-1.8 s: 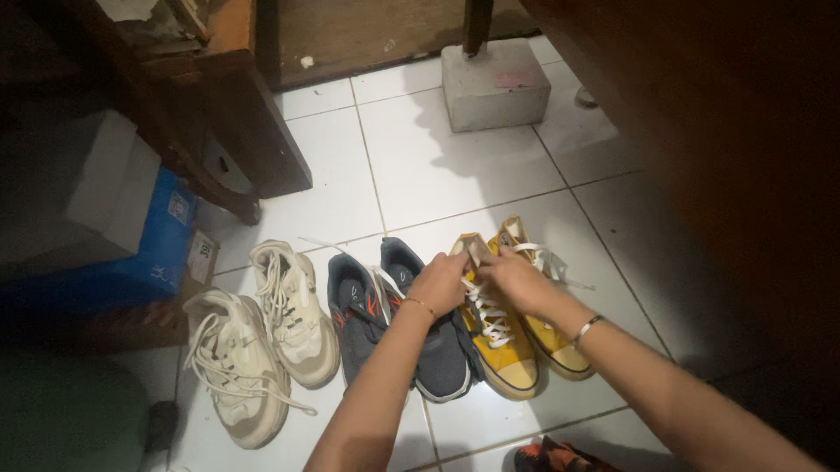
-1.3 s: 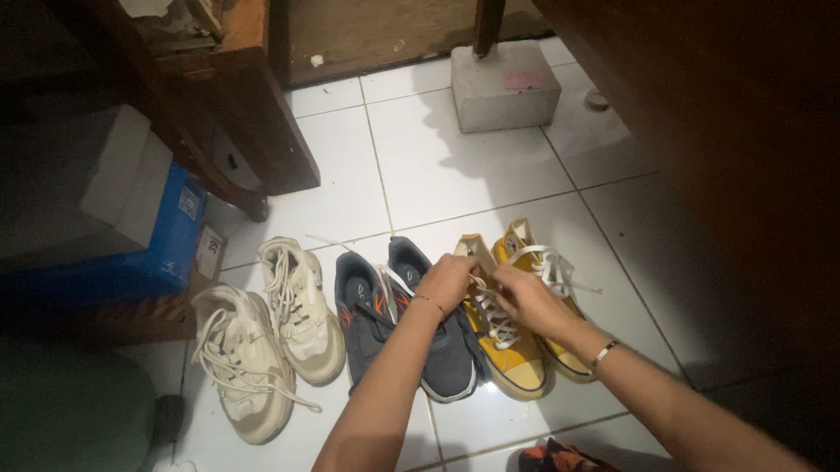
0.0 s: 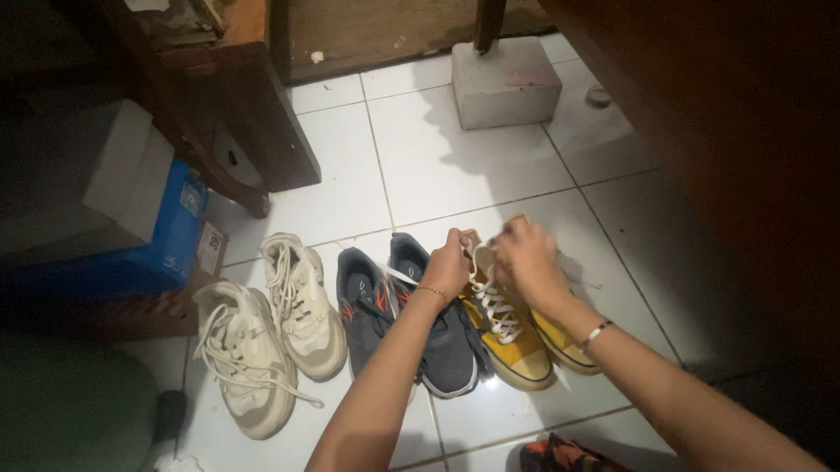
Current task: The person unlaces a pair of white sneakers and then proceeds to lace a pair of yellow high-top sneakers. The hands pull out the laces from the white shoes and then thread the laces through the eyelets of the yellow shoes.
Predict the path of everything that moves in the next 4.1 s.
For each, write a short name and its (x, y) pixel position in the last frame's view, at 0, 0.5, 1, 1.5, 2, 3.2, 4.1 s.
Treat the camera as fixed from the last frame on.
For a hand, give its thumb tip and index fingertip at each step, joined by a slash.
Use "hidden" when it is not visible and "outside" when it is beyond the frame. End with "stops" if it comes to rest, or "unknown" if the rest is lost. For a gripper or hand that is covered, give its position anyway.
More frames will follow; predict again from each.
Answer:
yellow high-top sneaker: (505, 323) (502, 321) (503, 326) (501, 318) (502, 321) (490, 315) (490, 317)
white shoelace: (493, 299) (487, 287) (497, 313) (498, 288) (493, 289) (494, 288) (496, 282)
left hand: (462, 262)/(462, 243) (455, 268)/(456, 243) (460, 268)/(459, 242) (463, 275)/(466, 257) (485, 272)/(472, 269) (486, 260)/(482, 273) (486, 227)/(492, 245)
right hand: (506, 269)/(498, 246) (507, 242)/(506, 235) (483, 282)/(475, 275) (552, 191)/(551, 196) (512, 301)/(516, 299) (483, 332)/(501, 302) (486, 334)/(505, 301)

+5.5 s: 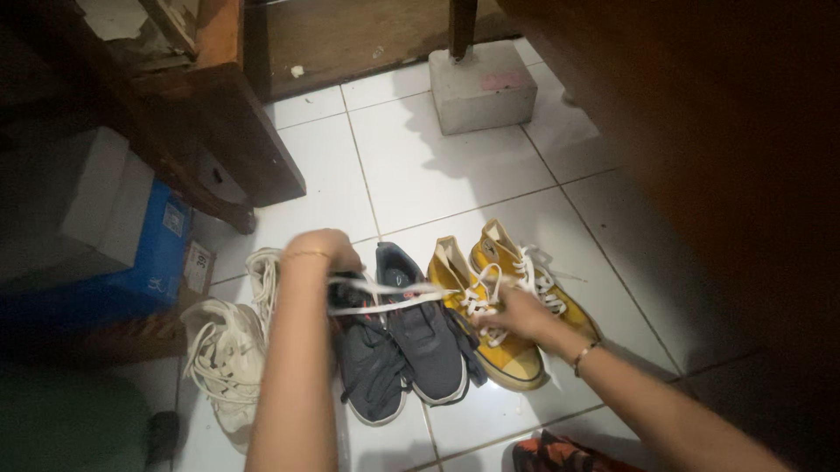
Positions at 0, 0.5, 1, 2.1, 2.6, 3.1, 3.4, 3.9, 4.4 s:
white shoelace: (440, 296) (487, 286) (479, 313) (482, 313) (469, 302) (482, 308) (475, 298) (479, 296) (451, 296)
left hand: (357, 263)/(347, 260) (461, 279)/(456, 268) (455, 285)/(460, 274) (474, 294)/(466, 290) (443, 288)/(435, 282) (471, 284)/(469, 281) (427, 277)/(426, 261) (453, 280)/(452, 279) (347, 311)/(347, 309)
right hand: (478, 317)/(496, 299) (535, 211)/(528, 195) (478, 281)/(477, 292) (481, 307)/(493, 288) (484, 306)/(492, 301) (483, 262)/(484, 259) (488, 261)/(490, 263) (488, 259)/(491, 265) (488, 264)/(493, 258)

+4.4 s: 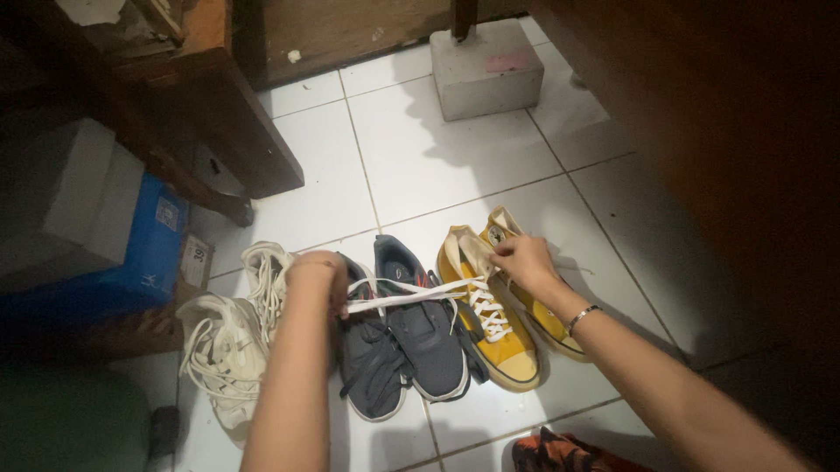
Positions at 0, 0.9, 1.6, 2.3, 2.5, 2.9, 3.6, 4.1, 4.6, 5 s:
white shoelace: (453, 291) (456, 294) (481, 294) (481, 288) (482, 288) (482, 309) (484, 311) (486, 299) (394, 317) (483, 301)
left hand: (347, 306)/(346, 304) (367, 288)/(364, 294) (440, 265)/(436, 267) (443, 268)/(437, 269) (444, 269)/(437, 269) (447, 268)/(440, 268) (447, 267)/(438, 269) (445, 268)/(436, 268) (478, 278)/(474, 269) (460, 290)/(461, 292)
right hand: (491, 258)/(495, 252) (494, 254)/(495, 258) (506, 271)/(516, 268) (523, 256)/(526, 259) (530, 272)/(538, 245) (483, 273)/(468, 256) (479, 281)/(473, 273) (575, 237)/(586, 243) (493, 311)/(499, 288) (496, 303)/(502, 299)

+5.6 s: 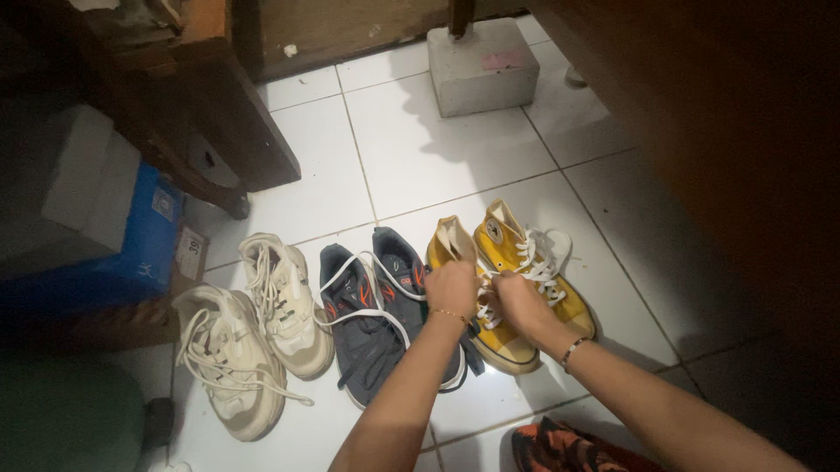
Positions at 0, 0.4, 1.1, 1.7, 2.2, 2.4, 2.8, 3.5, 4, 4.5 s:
white shoelace: (484, 299) (483, 297) (484, 299) (477, 292) (469, 289) (447, 287) (424, 299) (379, 295) (376, 295) (480, 297)
left hand: (477, 276)/(466, 273) (474, 312)/(472, 314) (467, 281)/(469, 281) (451, 253)/(450, 258) (444, 278)/(435, 277) (375, 291)/(369, 297) (313, 275)/(310, 281) (459, 249)/(459, 264) (466, 261)/(438, 236) (445, 267)/(445, 242)
right hand: (492, 298)/(497, 296) (496, 295)/(499, 294) (492, 294)/(499, 293) (490, 293)/(497, 294) (490, 294)/(499, 294) (490, 294)/(500, 294) (488, 296)/(499, 292) (483, 284)/(477, 277) (484, 282)/(476, 271) (496, 264)/(494, 271)

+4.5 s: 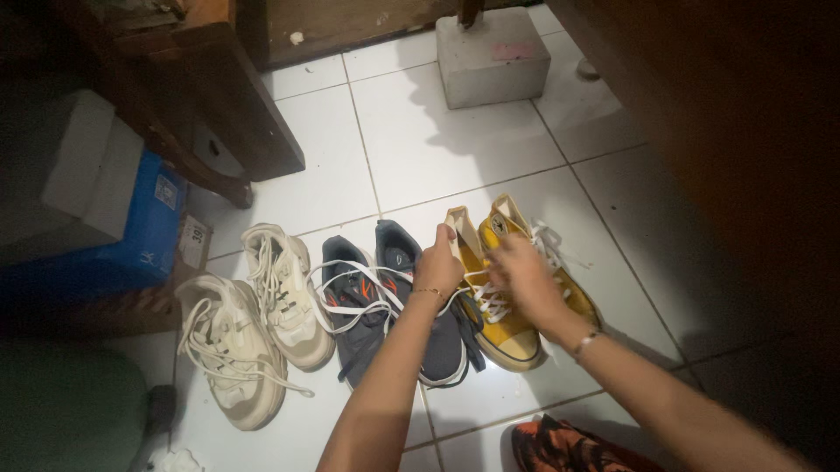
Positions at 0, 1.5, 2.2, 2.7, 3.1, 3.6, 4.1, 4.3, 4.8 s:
left hand: (449, 260)/(450, 235) (449, 261)/(450, 239) (446, 260)/(451, 240) (449, 259)/(452, 239) (442, 249)/(440, 229) (485, 285)/(480, 281) (488, 286)/(474, 286) (479, 284)/(474, 284) (481, 282)/(472, 277)
right hand: (500, 259)/(498, 265) (491, 281)/(493, 276) (603, 252)/(616, 251) (489, 268)/(489, 265) (533, 281)/(538, 282) (496, 299)/(503, 280) (485, 332)/(504, 275) (487, 340)/(502, 280) (480, 341)/(507, 284)

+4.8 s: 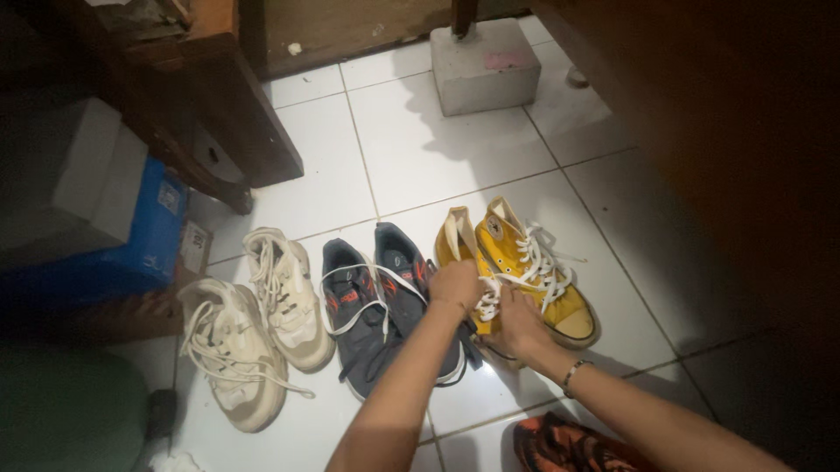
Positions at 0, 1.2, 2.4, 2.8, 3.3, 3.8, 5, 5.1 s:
yellow high-top sneaker: (483, 296) (484, 297) (478, 289) (466, 285) (468, 282) (481, 288) stops
white shoelace: (488, 296) (488, 297) (463, 289) (456, 282) (433, 278) (484, 295) (482, 286) (487, 288)
left hand: (480, 285)/(470, 280) (475, 273)/(471, 276) (424, 265)/(422, 270) (409, 256)/(401, 265) (350, 224)/(346, 232) (470, 275)/(466, 278) (439, 251)/(436, 237) (438, 251)/(435, 235)
right hand: (479, 342)/(505, 285) (481, 345)/(506, 289) (478, 342)/(504, 291) (479, 337)/(496, 283) (477, 337)/(509, 281) (478, 339)/(514, 288) (517, 272)/(523, 276) (529, 276)/(537, 282)

